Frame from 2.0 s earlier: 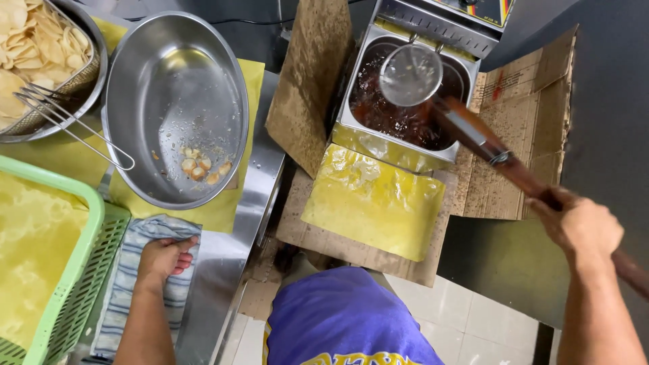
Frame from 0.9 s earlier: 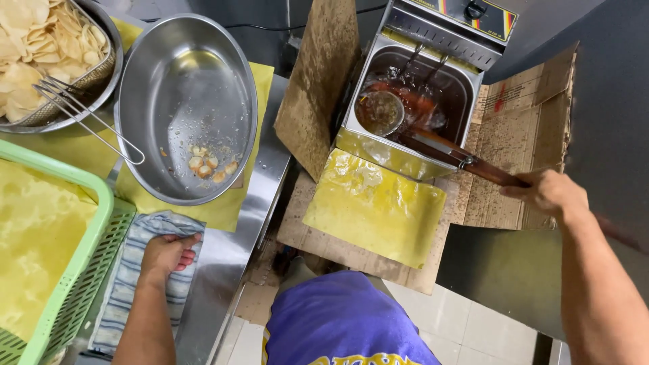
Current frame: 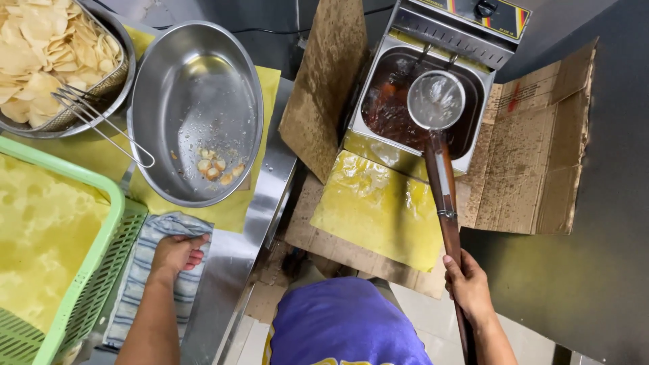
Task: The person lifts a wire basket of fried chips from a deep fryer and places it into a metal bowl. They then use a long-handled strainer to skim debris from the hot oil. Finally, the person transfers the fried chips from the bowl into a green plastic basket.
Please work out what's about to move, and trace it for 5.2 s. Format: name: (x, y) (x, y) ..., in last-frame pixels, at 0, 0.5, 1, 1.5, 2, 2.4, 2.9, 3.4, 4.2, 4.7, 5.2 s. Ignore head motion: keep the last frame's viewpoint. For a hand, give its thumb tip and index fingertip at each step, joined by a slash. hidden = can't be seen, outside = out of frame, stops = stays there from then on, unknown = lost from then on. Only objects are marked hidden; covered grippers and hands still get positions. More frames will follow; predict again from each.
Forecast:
long wooden-handled mesh strainer: (446, 213) (453, 211) (361, 181) (331, 176) (367, 176) (519, 162) (517, 141) (489, 161) (525, 164) (523, 140) (485, 159)
right hand: (447, 257)/(446, 253) (454, 258)/(457, 249) (404, 237)/(407, 196) (385, 222)/(375, 181) (395, 229)/(388, 213) (533, 209)/(544, 210) (555, 168)/(550, 150) (510, 179)/(522, 176) (543, 202)/(561, 187) (573, 150)/(576, 157) (515, 184)/(520, 174)

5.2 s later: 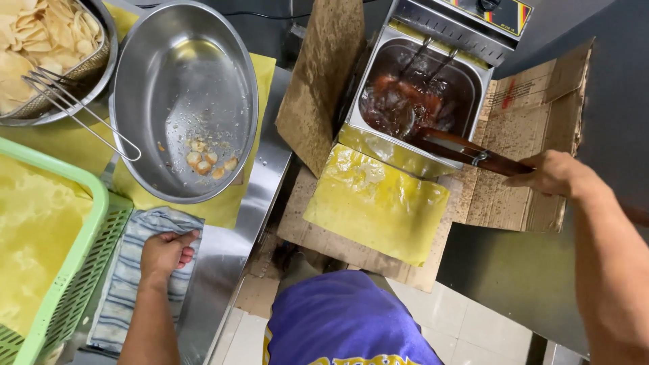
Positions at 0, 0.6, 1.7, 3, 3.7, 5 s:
long wooden-handled mesh strainer: (480, 158) (461, 168) (509, 156) (532, 145) (476, 167) (473, 160)
right hand: (509, 184)/(513, 174) (473, 197)/(488, 197) (535, 175)/(551, 164) (569, 162)/(565, 162) (494, 195)/(503, 171) (494, 188)/(499, 168)

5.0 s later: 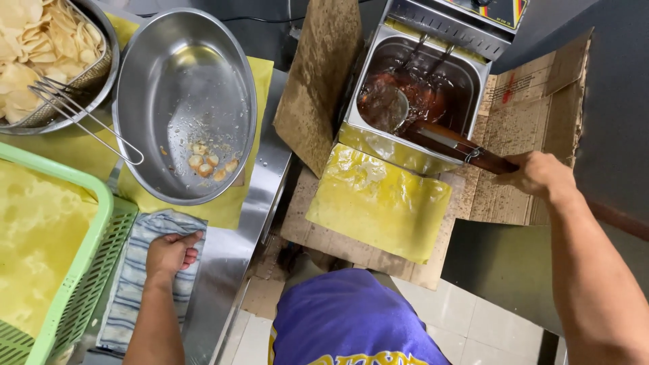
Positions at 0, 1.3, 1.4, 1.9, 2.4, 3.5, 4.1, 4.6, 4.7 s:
long wooden-handled mesh strainer: (474, 154) (452, 214) (450, 214) (449, 200) (337, 189) (366, 176) (515, 149) (520, 151) (512, 151)
right hand: (495, 182)/(500, 162) (449, 244)/(450, 250) (450, 243)/(452, 253) (453, 243)/(456, 248) (370, 220)/(370, 190) (380, 215)/(376, 195) (537, 172)/(540, 171) (534, 162)/(560, 167) (522, 165)/(553, 168)

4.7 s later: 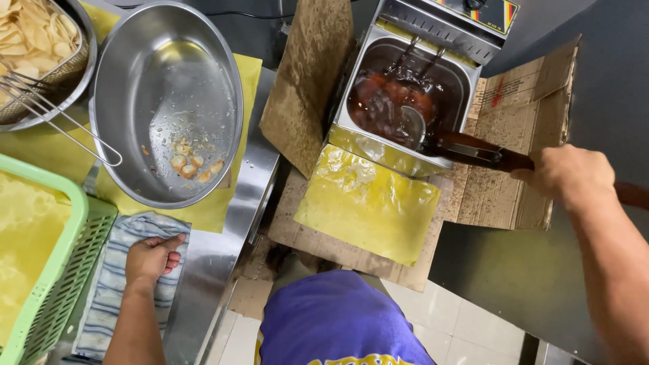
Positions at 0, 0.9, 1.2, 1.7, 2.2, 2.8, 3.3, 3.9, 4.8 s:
long wooden-handled mesh strainer: (498, 156) (459, 153) (480, 164) (524, 122) (502, 147) (487, 155) (465, 150) (462, 170) (490, 164)
right hand: (508, 170)/(537, 174) (471, 167)/(486, 165) (503, 179)/(506, 175) (553, 134)/(555, 146) (511, 161)/(547, 155) (493, 172)/(532, 172) (470, 168)/(488, 172) (470, 189)/(485, 184) (502, 181)/(521, 173)

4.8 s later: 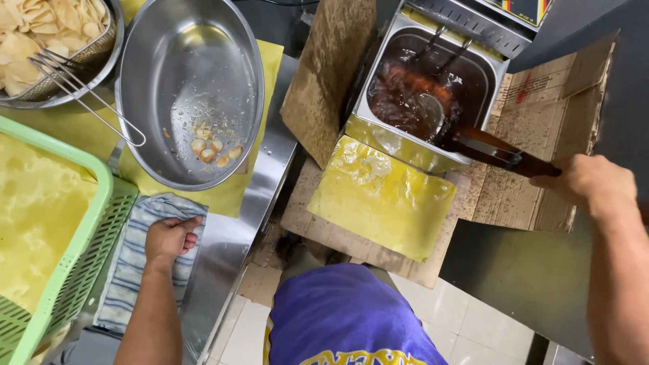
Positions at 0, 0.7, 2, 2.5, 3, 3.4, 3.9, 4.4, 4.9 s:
long wooden-handled mesh strainer: (514, 160) (466, 207) (511, 193) (491, 161) (483, 188) (529, 201) (488, 209) (473, 209) (429, 171)
right hand: (526, 178)/(547, 172) (469, 234)/(471, 235) (507, 218)/(520, 207) (507, 183)/(509, 162) (500, 218)/(504, 195) (528, 236)/(537, 224) (483, 237)/(498, 227) (467, 236)/(471, 237) (437, 217)/(452, 187)

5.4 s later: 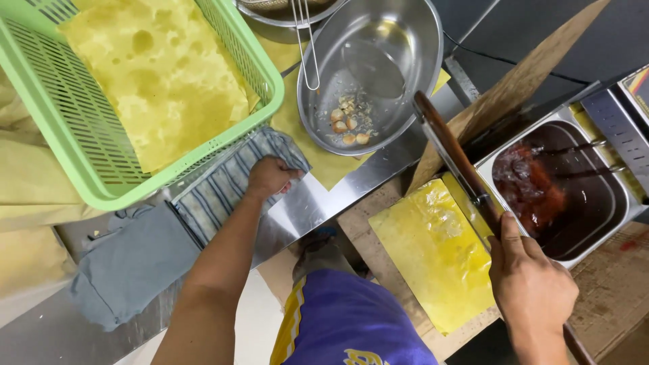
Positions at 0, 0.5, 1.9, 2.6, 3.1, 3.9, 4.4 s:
long wooden-handled mesh strainer: (481, 200) (477, 213) (619, 286) (628, 309) (612, 279) (630, 311) (592, 274)
right hand: (495, 236)/(512, 212) (490, 257)/(510, 223) (605, 319)/(634, 311) outside (624, 302)/(623, 308) (646, 344)/outside (596, 301)/(610, 295)

